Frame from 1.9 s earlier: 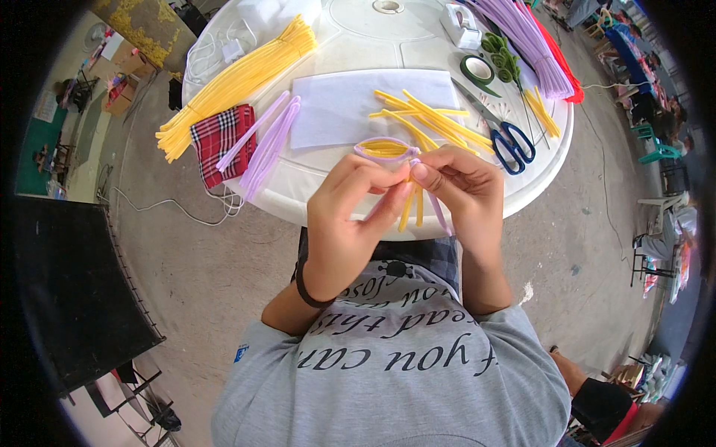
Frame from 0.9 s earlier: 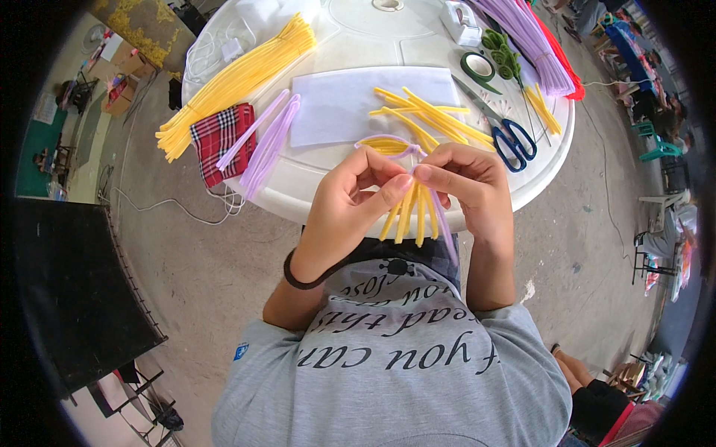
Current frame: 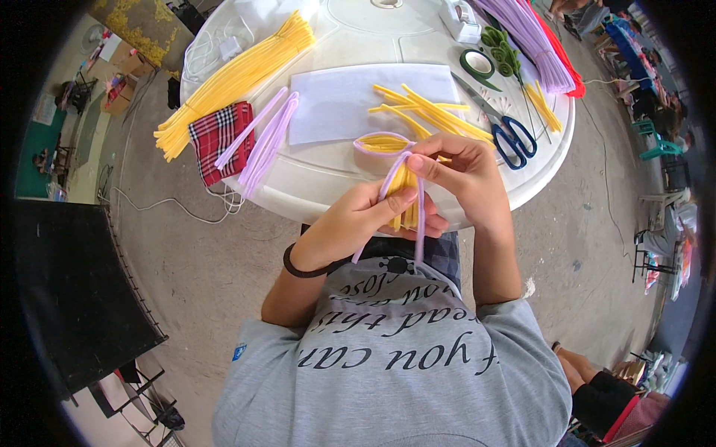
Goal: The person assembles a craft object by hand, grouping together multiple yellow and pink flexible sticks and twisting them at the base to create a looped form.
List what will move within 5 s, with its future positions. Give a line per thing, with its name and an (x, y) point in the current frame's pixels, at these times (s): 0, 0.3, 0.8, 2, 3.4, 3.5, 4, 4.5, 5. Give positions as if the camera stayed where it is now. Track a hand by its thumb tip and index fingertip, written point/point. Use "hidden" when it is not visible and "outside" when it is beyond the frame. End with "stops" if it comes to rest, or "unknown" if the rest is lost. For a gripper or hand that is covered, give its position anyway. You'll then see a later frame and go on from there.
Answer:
yellow and lilac pipe cleaner petal bunch: (403, 192) (404, 205) (407, 206) (407, 193) (404, 187) (404, 187) (353, 129) (357, 132) (359, 131)
left hand: (413, 186)/(434, 203) (414, 201)/(427, 206) (402, 187)/(434, 194) (395, 201)/(431, 210) (391, 195)/(428, 199) (387, 194)/(426, 197) (348, 166)/(381, 122) (351, 182)/(387, 118) unknown
right hand: (412, 157)/(407, 157) (411, 167)/(411, 171) (407, 166)/(407, 169) (418, 153)/(415, 150) (416, 147)/(417, 145) (414, 144)/(416, 143) (389, 192)/(413, 149) (382, 179)/(401, 143) (387, 177)/(392, 169)

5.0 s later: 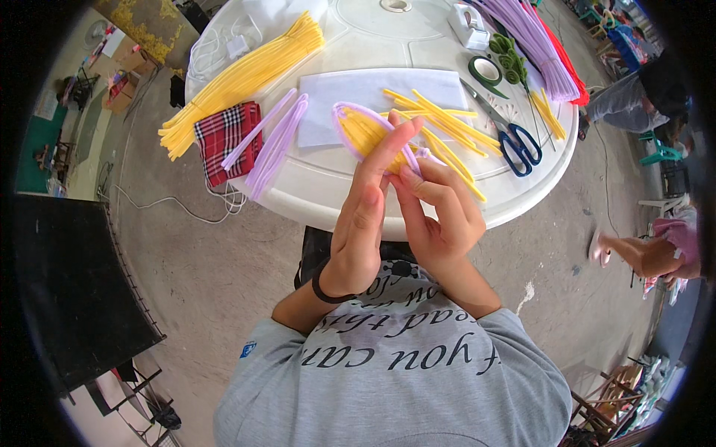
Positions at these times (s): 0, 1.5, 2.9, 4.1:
yellow and lilac pipe cleaner petal bunch: (371, 136) (376, 175) (410, 201) (406, 208)
right hand: (399, 183)/(405, 175) (415, 204)/(415, 197) (412, 177)/(417, 180) (407, 176)/(416, 180)

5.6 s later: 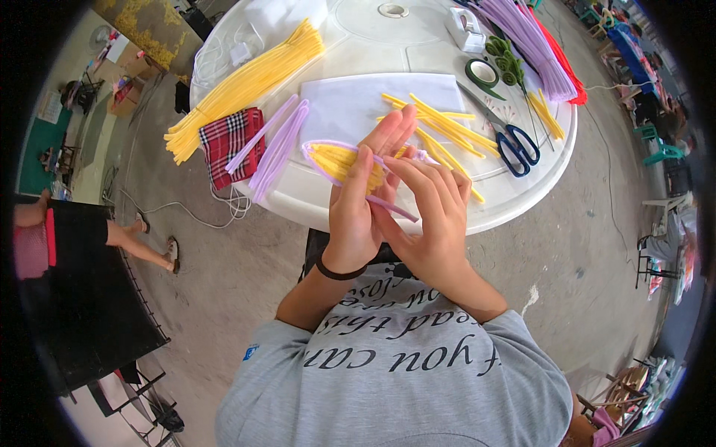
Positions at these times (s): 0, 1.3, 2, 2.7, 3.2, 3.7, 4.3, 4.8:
yellow and lilac pipe cleaner petal bunch: (345, 164) (344, 169) (344, 170) (346, 172) (344, 171) (348, 173) (359, 169) (348, 173)
left hand: (359, 146)/(395, 113) (363, 154)/(397, 107) (362, 156)/(401, 108) (370, 158)/(407, 110) (362, 155)/(403, 108) (373, 158)/(413, 116) (388, 159)/(388, 173) (381, 152)/(383, 191)
right hand: (381, 206)/(392, 160) (380, 204)/(385, 172) (393, 200)/(388, 183) (393, 187)/(395, 186) (390, 183)/(395, 172) (406, 190)/(403, 178) (409, 185)/(407, 179) (400, 190)/(403, 178)

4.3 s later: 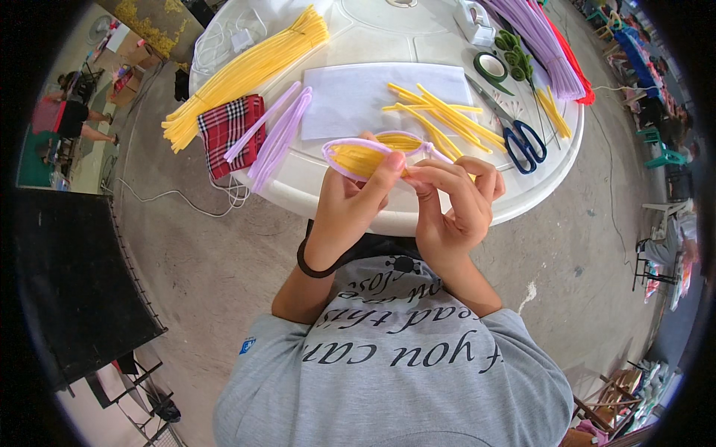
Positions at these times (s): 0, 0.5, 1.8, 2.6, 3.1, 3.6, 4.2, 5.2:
yellow and lilac pipe cleaner petal bunch: (362, 160) (351, 164) (350, 162) (357, 181) (366, 181) (365, 180) (377, 172) (376, 166)
left hand: (393, 151)/(392, 165) (386, 143)/(387, 183) (376, 142)/(394, 164) (383, 166)/(403, 181) (386, 169)/(411, 183) (399, 160)/(401, 178) (408, 157)/(391, 163) (401, 155)/(412, 150)
right hand: (414, 178)/(412, 172) (404, 183)/(408, 170) (427, 192)/(417, 175) (413, 182)/(405, 163) (411, 202)/(413, 179) (406, 191)/(415, 176) (404, 176)/(405, 172) (431, 192)/(427, 185)

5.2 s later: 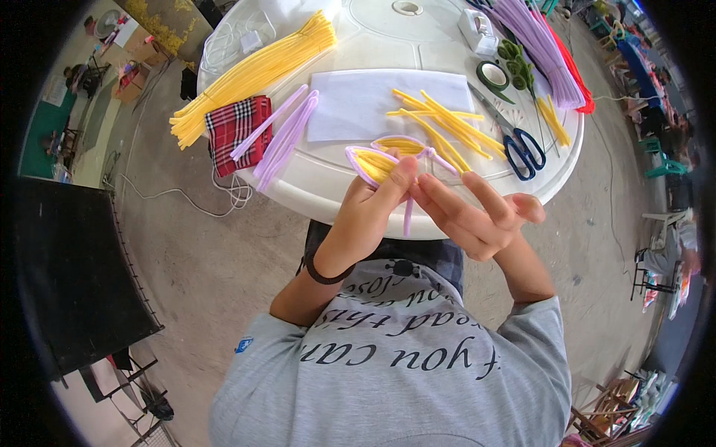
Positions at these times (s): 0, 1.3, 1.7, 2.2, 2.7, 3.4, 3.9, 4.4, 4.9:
yellow and lilac pipe cleaner petal bunch: (379, 169) (389, 167) (387, 183) (382, 174) (390, 184) (372, 159) (382, 159) (382, 174) (389, 155)
left hand: (404, 159)/(415, 154) (421, 155)/(424, 168) (421, 165)/(416, 180) (415, 156)/(411, 173) (428, 166)/(412, 173) (406, 147)/(403, 170) (411, 146)/(425, 166) (422, 150)/(412, 161) (416, 171)/(422, 156)
right hand: (432, 195)/(429, 189) (430, 191)/(431, 181) (423, 197)/(433, 184) (439, 189)/(444, 172) (419, 195)/(428, 186) (438, 189)/(445, 169) (435, 199)/(427, 172) (420, 184)/(429, 166) (438, 189)/(438, 169)

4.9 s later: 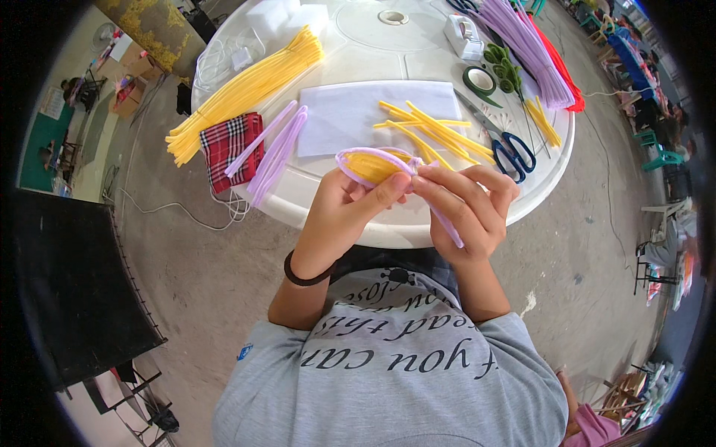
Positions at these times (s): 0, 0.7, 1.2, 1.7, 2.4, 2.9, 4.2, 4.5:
yellow and lilac pipe cleaner petal bunch: (375, 168) (372, 167) (370, 172) (375, 179) (377, 177) (388, 201) (382, 194) (384, 192)
left hand: (401, 182)/(408, 167) (403, 171)/(401, 158) (404, 178)/(402, 160) (403, 179)/(399, 167) (410, 177)/(407, 167) (402, 192)/(408, 178) (415, 192)/(408, 180) (407, 184)/(403, 174)
right hand: (425, 198)/(422, 179) (409, 182)/(417, 166) (414, 186)/(420, 168) (411, 181)/(411, 174) (426, 185)/(430, 173) (413, 186)/(417, 180) (421, 193)/(426, 182) (411, 197)/(415, 178)

